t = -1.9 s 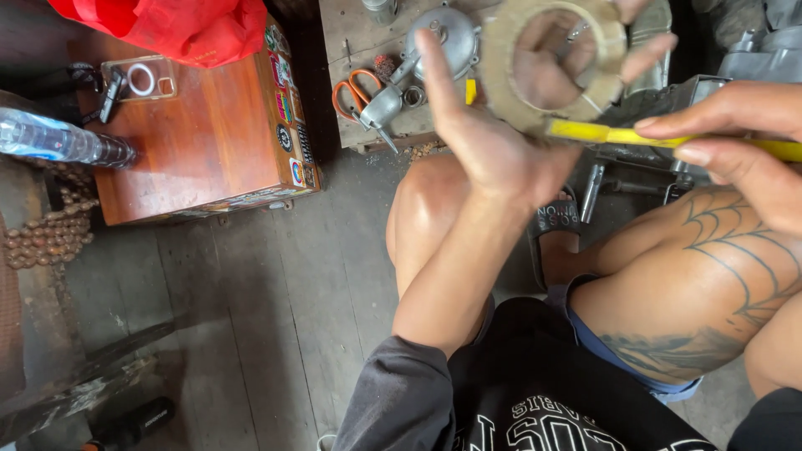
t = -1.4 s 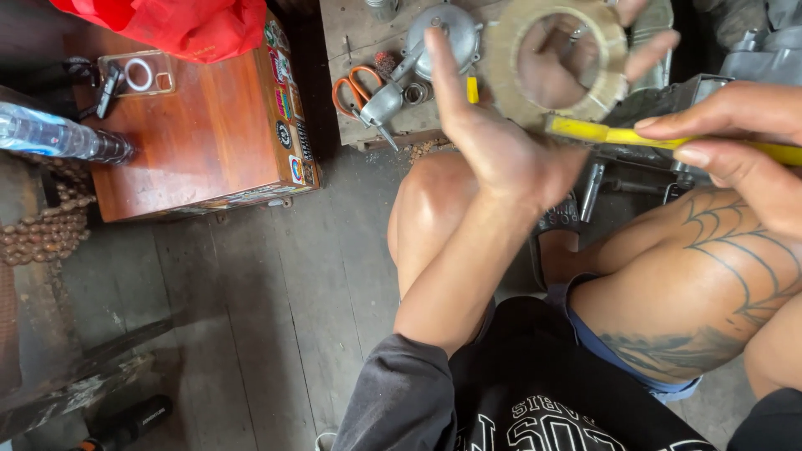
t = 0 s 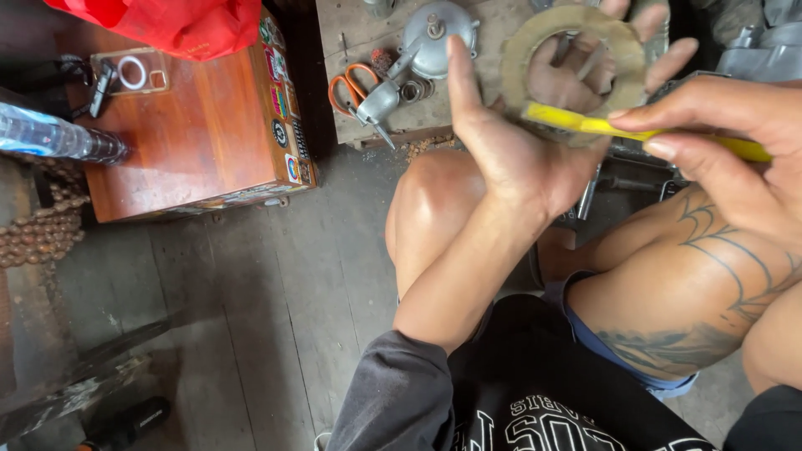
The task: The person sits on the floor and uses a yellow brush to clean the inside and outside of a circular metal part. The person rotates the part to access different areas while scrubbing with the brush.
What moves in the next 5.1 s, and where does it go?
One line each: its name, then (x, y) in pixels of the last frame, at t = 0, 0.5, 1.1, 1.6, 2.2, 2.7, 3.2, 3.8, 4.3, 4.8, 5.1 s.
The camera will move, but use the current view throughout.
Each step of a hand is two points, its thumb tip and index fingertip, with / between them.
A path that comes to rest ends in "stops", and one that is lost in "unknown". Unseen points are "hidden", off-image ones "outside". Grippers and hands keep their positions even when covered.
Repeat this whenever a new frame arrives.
ring-shaped metal clutch plate: (573, 74) (569, 68) (597, 75) (607, 76) (617, 75) (597, 68) (586, 68) (628, 78) (632, 86) (636, 89) (639, 84)
yellow-handled brush: (642, 133) (656, 130) (652, 97) (667, 83) (651, 83) (634, 96) (623, 112) (720, 57) (701, 98) (687, 136) (693, 121)
left hand: (444, 35)/(594, 12) (456, 45)/outside (497, 82)/outside (506, 75)/outside (501, 66)/outside (465, 72)/outside (459, 87)/outside (489, 43)/(643, 23) (493, 20)/(669, 17) (513, 9)/(664, 41) (522, 1)/(679, 21)
right hand: (661, 136)/(625, 118) (667, 133)/(626, 114) (670, 100)/(638, 71) (689, 80)/(660, 43) (669, 83)/(644, 56) (658, 97)/(634, 67) (658, 106)/(627, 72) (714, 93)/(676, 67) (702, 119)/(667, 96) (711, 127)/(669, 104) (709, 126)/(666, 105)

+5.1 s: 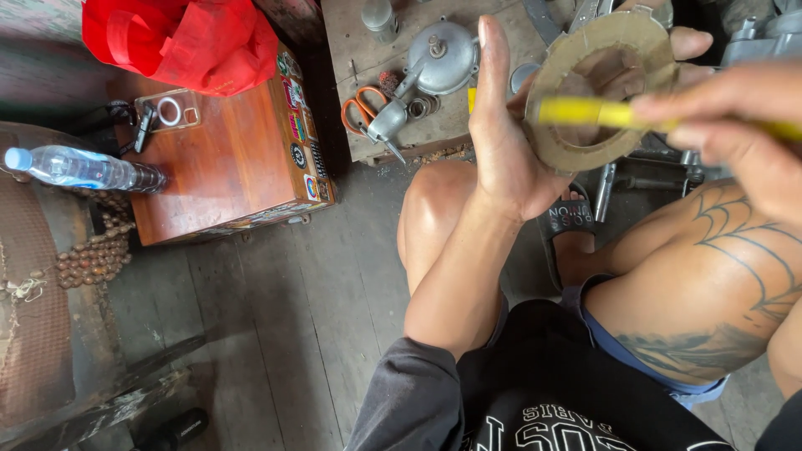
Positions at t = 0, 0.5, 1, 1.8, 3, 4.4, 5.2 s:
ring-shaped metal clutch plate: (600, 91) (564, 76) (525, 82) (541, 84) (542, 87) (544, 91) (543, 75)
yellow-handled brush: (664, 120) (660, 146) (653, 150) (637, 152) (642, 146) (646, 148) (742, 57)
left hand: (482, 28)/(632, 31) (439, 43)/(624, 6) (410, 88)/(547, 22) (426, 86)/(552, 11) (426, 78)/(560, 22) (425, 72)/(561, 21) (442, 43)/(571, 5)
right hand: (679, 125)/(637, 107) (661, 151)/(618, 137) (655, 154)/(608, 142) (636, 150)/(595, 142) (654, 146)/(609, 134) (654, 149)/(610, 140) (753, 110)/(703, 62)

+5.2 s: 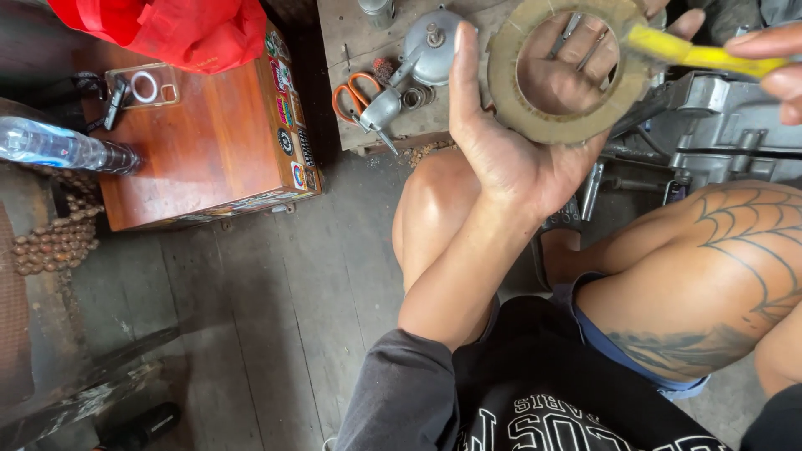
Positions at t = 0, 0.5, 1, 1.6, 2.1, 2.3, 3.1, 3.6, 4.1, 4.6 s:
ring-shaped metal clutch plate: (565, 66) (576, 62) (554, 63) (564, 68) (607, 89) (576, 86) (563, 101) (585, 99) stops
yellow-handled brush: (746, 64) (732, 78) (762, 25) (717, 1) outside outside (687, 44) (695, 65) (708, 51) (714, 42)
left hand: (462, 25)/outside (478, 23)/(568, 26) (450, 46)/(534, 23) (414, 105)/outside (472, 54)/outside (475, 47)/outside (511, 96)/outside (529, 75)/outside (541, 85)/outside (544, 75)/outside
right hand: (753, 117)/(706, 67) (744, 121)/(704, 82) (756, 44)/(784, 65) (668, 53)/(679, 47) (698, 40)/(709, 15) (703, 35)/outside (694, 40)/(680, 22) (698, 68)/(684, 35) (704, 55)/(682, 41) (697, 42)/(666, 47)

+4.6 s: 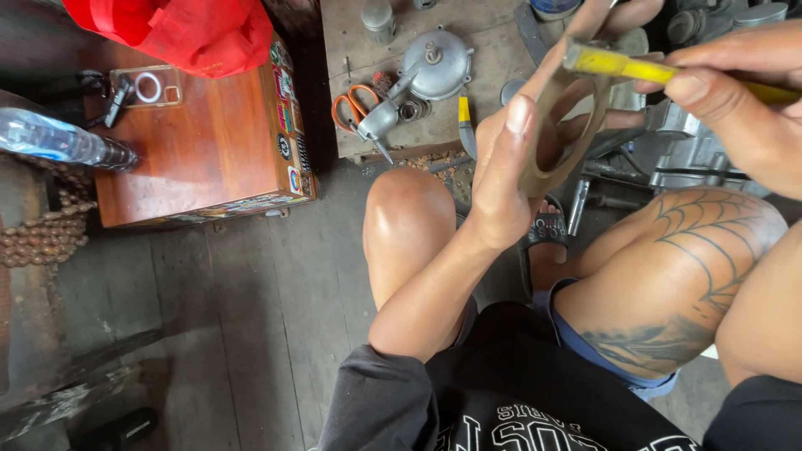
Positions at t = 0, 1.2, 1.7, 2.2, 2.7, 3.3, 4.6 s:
ring-shaped metal clutch plate: (565, 123) (527, 105) (545, 107) (536, 102) (540, 101) (559, 103) (546, 96)
yellow-handled brush: (679, 76) (696, 79) (666, 70) (665, 87) (671, 90) (675, 77) (696, 88)
left hand: (524, 98)/(598, 14) (444, 82)/outside (470, 85)/outside (459, 84)/outside (469, 84)/outside (480, 79)/outside (484, 59)/(584, 5)
right hand: (664, 75)/(639, 79) (717, 71)/(703, 54) (681, 71)/(678, 51) (669, 87)/(667, 71) (676, 87)/(676, 69) (678, 87)/(678, 70) (708, 85)/(706, 63)

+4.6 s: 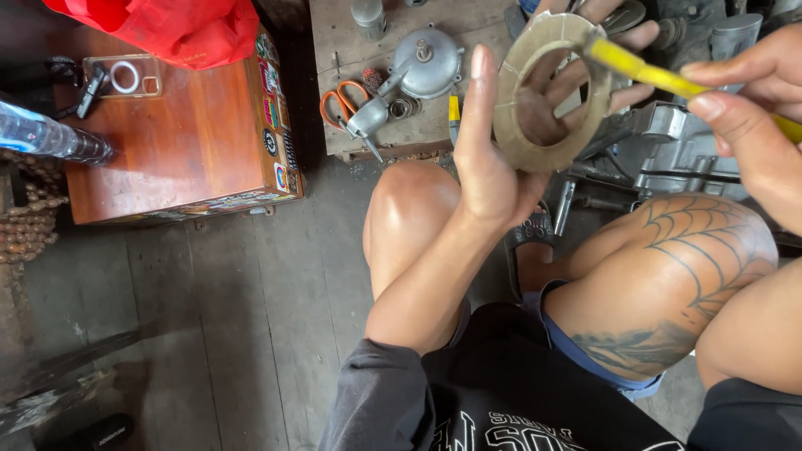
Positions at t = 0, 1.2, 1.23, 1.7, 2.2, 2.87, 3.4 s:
ring-shaped metal clutch plate: (553, 94) (589, 122) (589, 121) (590, 126) (600, 133) stops
yellow-handled brush: (693, 91) hidden hidden (717, 81) (730, 87) (663, 124) (673, 115)
left hand: (493, 53)/(593, 3) (578, 68)/(668, 29) (580, 68)/(667, 31) (591, 70)/(671, 29) (610, 75)/(679, 44) (606, 77)/(676, 60) (593, 76)/(675, 67)

